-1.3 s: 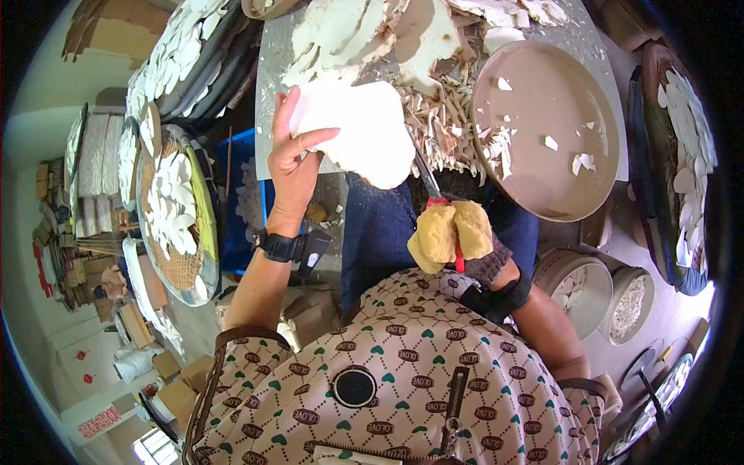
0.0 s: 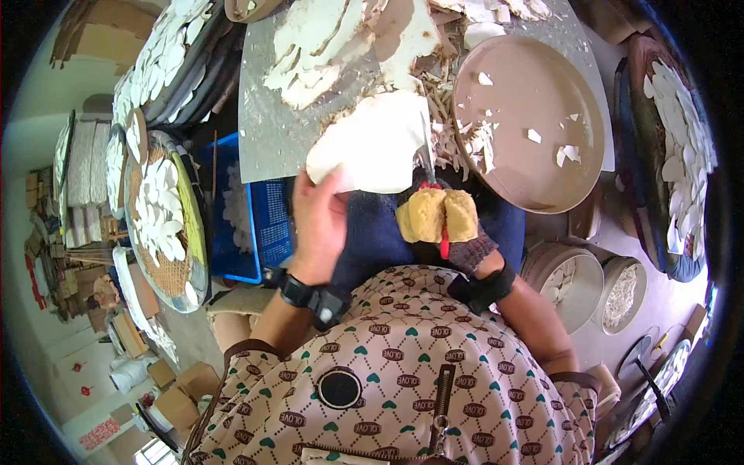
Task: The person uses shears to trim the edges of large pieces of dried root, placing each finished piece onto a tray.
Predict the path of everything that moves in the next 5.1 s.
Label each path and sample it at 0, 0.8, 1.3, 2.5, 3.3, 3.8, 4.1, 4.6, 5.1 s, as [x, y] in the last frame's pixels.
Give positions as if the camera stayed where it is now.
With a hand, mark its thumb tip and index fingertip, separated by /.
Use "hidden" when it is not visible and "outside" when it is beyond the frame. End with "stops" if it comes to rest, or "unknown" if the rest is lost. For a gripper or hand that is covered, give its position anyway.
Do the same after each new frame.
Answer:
large white dried root slice: [370, 144] [361, 151] [346, 138] [351, 132] [327, 131] [335, 143] [325, 119] [357, 143] [373, 150]
red shears with yellow padded handles: [432, 189] [436, 179] [428, 184] [422, 203] [405, 191] [412, 194] [416, 188] [413, 190] [422, 189]
left hand: [345, 172]/[331, 149] [344, 181]/[333, 157] [343, 158]/[300, 131] [335, 137]/[327, 107] [308, 145]/[320, 143] [320, 149]/[328, 146] [310, 137]/[302, 114] [341, 152]/[321, 123] [362, 159]/[341, 126]
right hand: [450, 202]/[428, 194] [457, 181]/[439, 176] [429, 196]/[415, 196] [440, 208]/[422, 209] [426, 205]/[405, 202] [429, 208]/[410, 202] [426, 202]/[407, 195] [407, 208]/[403, 201] [418, 212]/[405, 207]

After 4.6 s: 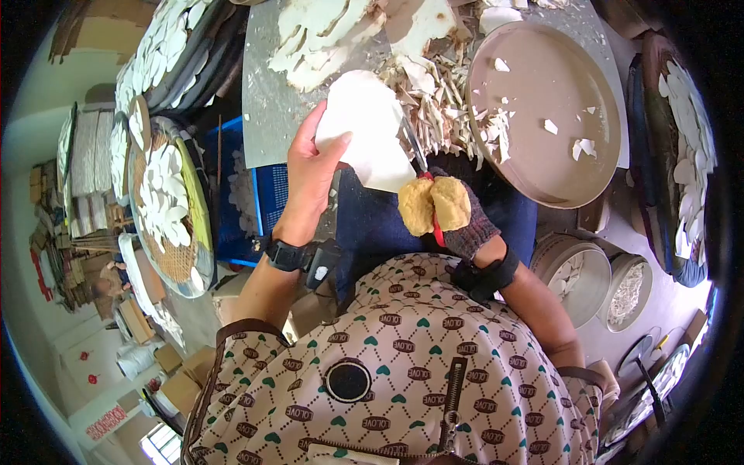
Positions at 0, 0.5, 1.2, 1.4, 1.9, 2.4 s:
large white dried root slice: [367, 128] [384, 136] [381, 148] [380, 151] [373, 156] [368, 163]
left hand: [350, 138]/[329, 107] [373, 145]/[350, 110] [369, 155]/[357, 114] [365, 155]/[356, 113] [361, 157]/[359, 116] [354, 163]/[359, 125]
right hand: [419, 197]/[415, 190] [430, 202]/[417, 196] [429, 192]/[420, 184] stops

